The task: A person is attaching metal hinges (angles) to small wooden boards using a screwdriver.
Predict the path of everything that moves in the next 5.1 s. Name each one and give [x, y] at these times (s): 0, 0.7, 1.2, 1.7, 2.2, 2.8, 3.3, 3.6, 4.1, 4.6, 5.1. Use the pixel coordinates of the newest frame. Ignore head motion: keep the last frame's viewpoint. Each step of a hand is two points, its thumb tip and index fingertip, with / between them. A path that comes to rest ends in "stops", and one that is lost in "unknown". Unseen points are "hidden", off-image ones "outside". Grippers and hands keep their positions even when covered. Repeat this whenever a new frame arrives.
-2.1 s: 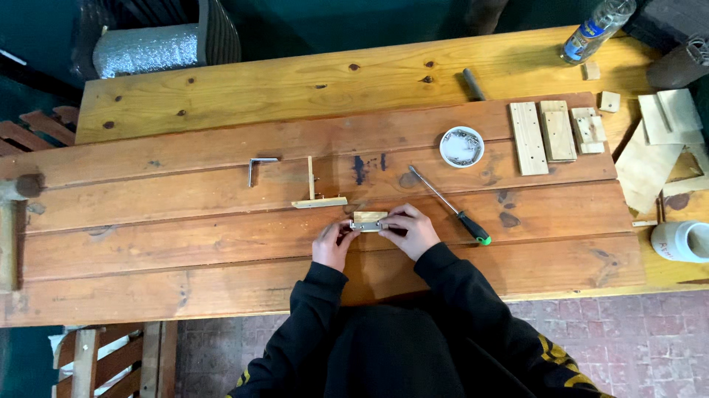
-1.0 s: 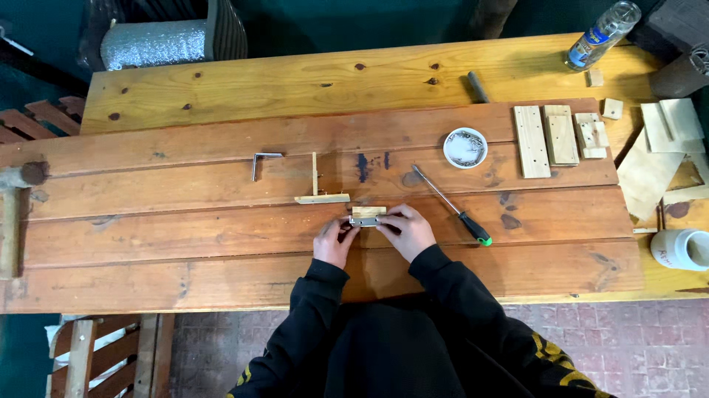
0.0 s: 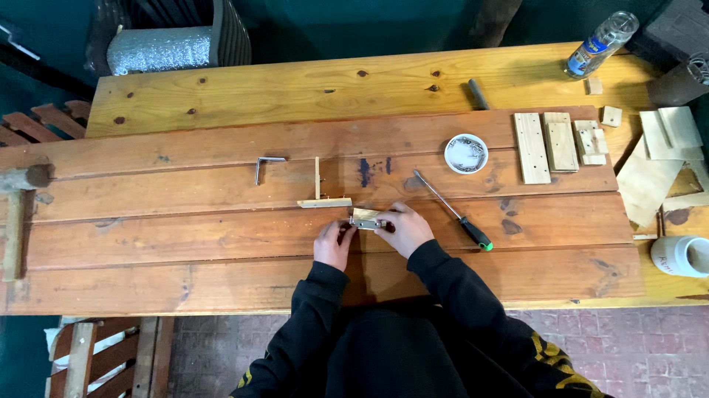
small metal screw: hidden hidden hidden hidden hidden hidden [386, 218] [373, 224] stops
left hand: [356, 227]/[348, 227] [356, 227]/[349, 222] [358, 231]/[341, 236] [374, 236]/[370, 225] [372, 237]/[370, 228] [369, 237]/[370, 228] [367, 235]/[368, 227] [366, 233]/[367, 227] [373, 229]/[371, 223] stops
right hand: [377, 230]/[378, 223] [379, 228]/[379, 223] [378, 230]/[379, 225] [381, 229]/[379, 224] [463, 160]/[460, 159] [464, 159]/[461, 152] [389, 218]/[385, 216] [378, 224]/[376, 222] [376, 227]/[379, 222] [388, 215]/[393, 215] [462, 222]/[479, 205]

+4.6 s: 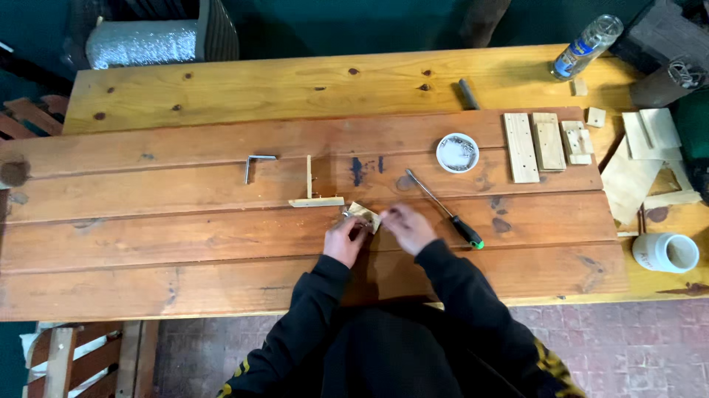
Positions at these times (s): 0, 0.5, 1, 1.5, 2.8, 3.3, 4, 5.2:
metal angle bracket: [349, 216] [348, 214] [347, 214] [346, 212] [346, 213] [345, 213] [346, 211] [359, 205]
screwdriver with black and green handle: [451, 217] [450, 210] [387, 219] [388, 218] [363, 215] [364, 219] [368, 221] [376, 216]
right hand: [382, 213]/[387, 213] [457, 220]/[474, 203] [394, 217]/[408, 194] [395, 213]/[412, 191] [367, 214]/[367, 208] [359, 216]/[359, 202] [372, 229]/[359, 219] [354, 210]/[399, 221]

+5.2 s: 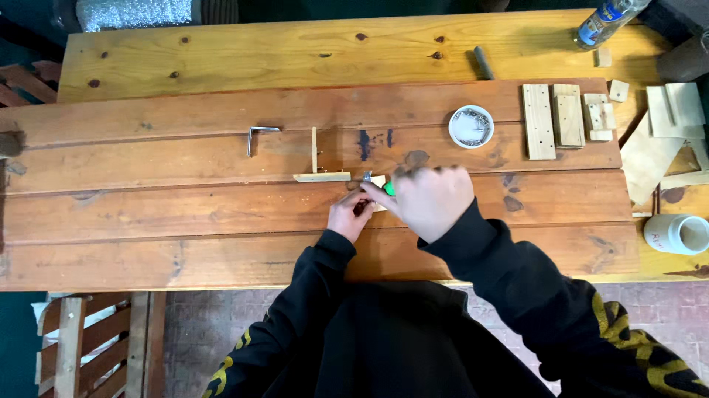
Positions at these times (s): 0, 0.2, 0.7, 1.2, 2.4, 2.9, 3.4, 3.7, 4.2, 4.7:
small wooden block: [377, 192] [379, 193] [387, 192] [393, 195] [372, 196] stops
screwdriver with black and green handle: [387, 190] [401, 191] [470, 189] stops
left hand: [372, 204]/[371, 197] [372, 204]/[374, 198] [380, 206]/[365, 188] [385, 215]/[362, 163] [318, 184]/[306, 160] [321, 150]/[308, 145] [318, 151]/[306, 148] [318, 151]/[306, 153] [320, 145]/[304, 155] [323, 138]/[316, 121]
right hand: [366, 183]/[413, 195] [391, 174]/[428, 200] [492, 208]/[502, 203] [484, 127]/[481, 127] [343, 178]/[351, 174] [343, 173]/[349, 171] [340, 170]/[344, 170] [341, 169]/[344, 168] [346, 157]/[348, 154] [336, 179]/[340, 161]

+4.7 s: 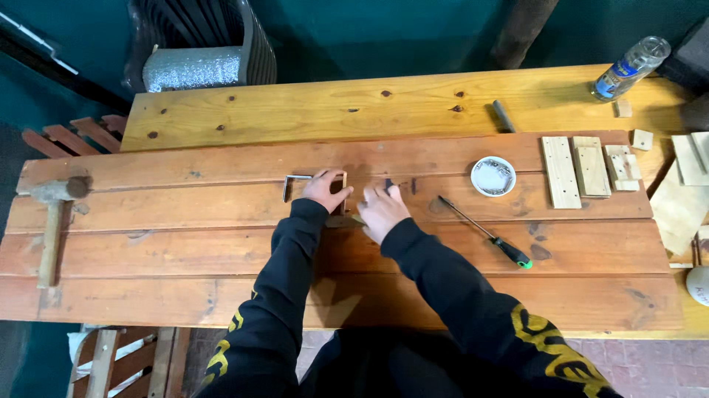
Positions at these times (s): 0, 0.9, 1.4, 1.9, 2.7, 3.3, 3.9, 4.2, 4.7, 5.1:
small wooden block: [400, 248] [400, 248] [400, 248] [400, 248] [406, 245] [402, 245] [404, 239] [411, 242] [418, 249] [416, 250]
metal angle bracket: [396, 236] [396, 236] [396, 236] [396, 236] [398, 238] [398, 239] [396, 234] [402, 236] [407, 242] [409, 243]
screwdriver with black and green handle: [492, 238] [492, 238] [492, 238] [492, 238] [492, 238] [492, 238] [492, 238] [500, 233] [444, 235] [439, 235]
left hand: [351, 188]/[345, 173] [341, 188]/[333, 180] [340, 185]/[334, 177] [387, 259]/[386, 252] [411, 261]/[391, 214] [392, 244]/[393, 227] [395, 235]/[396, 230] [399, 236]/[399, 232] [405, 241]/[406, 236] [407, 241]/[407, 236]
right hand: [364, 227]/[367, 210] [359, 224]/[367, 220] [353, 231]/[362, 218] [449, 246]/[438, 241] [401, 235]/[398, 230] [396, 231]/[398, 227] [449, 235]/[462, 226] [511, 254]/[523, 241] [454, 234]/[465, 219] [445, 231]/[455, 219]

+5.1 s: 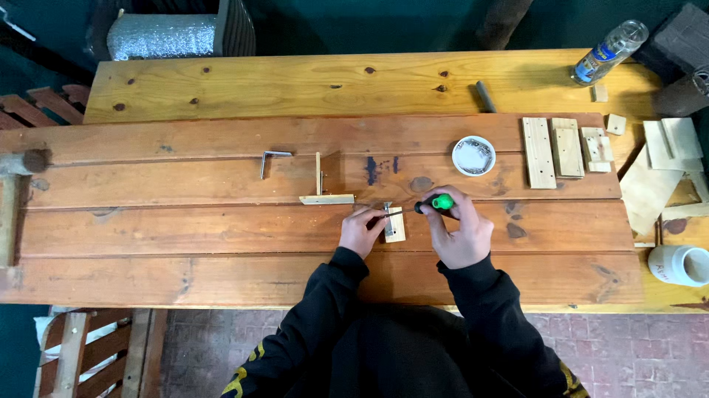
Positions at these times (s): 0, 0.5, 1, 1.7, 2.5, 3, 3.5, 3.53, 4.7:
small wooden block: [395, 224] [395, 225] [395, 225] [395, 225] [395, 224] [395, 224] [397, 228] [398, 231] [413, 252]
metal angle bracket: [389, 220] [389, 219] [389, 221] [388, 220] [388, 219] [387, 218] [392, 222] [395, 225] [417, 244]
screwdriver with black and green handle: [418, 208] [403, 204] [395, 203] [398, 203] [410, 201] [411, 203] [479, 215] [487, 219] [513, 229]
right hand: [424, 204]/[434, 191] [412, 200]/[408, 194] [393, 205]/[391, 190] [404, 208]/[394, 195] [399, 198]/[428, 193] [402, 197]/[427, 194] [497, 215]/[498, 212] [503, 223]/[504, 217] [524, 196]/[547, 199]

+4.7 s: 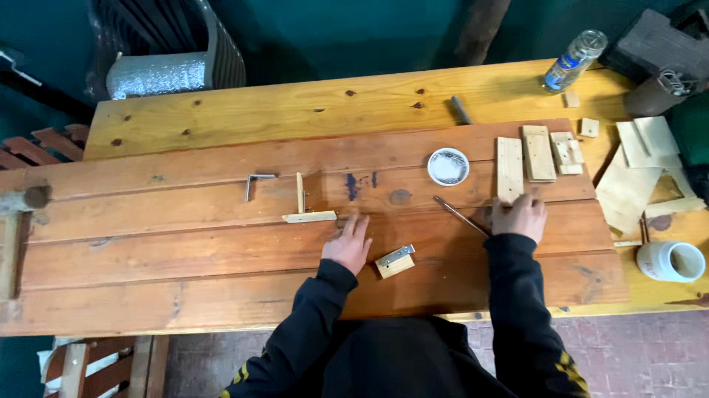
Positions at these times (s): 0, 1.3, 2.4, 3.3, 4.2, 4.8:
small wooden block: [395, 263] [395, 263] [333, 243] [337, 231] stops
metal angle bracket: [398, 255] [398, 255] [352, 236] [350, 226] stops
long wooden board with drilled holes: [510, 170] [376, 232] stops
left hand: [370, 241]/[367, 217] [358, 260]/[356, 246] [339, 255]/[324, 229] [349, 240]/[335, 240] [384, 253]/[360, 227] [378, 247]/[359, 226]
right hand: [499, 202]/[520, 203] [409, 239]/[410, 223] [369, 242]/[366, 232] [366, 227]/[364, 224] [398, 202]/[398, 198] [451, 166]/[454, 167]

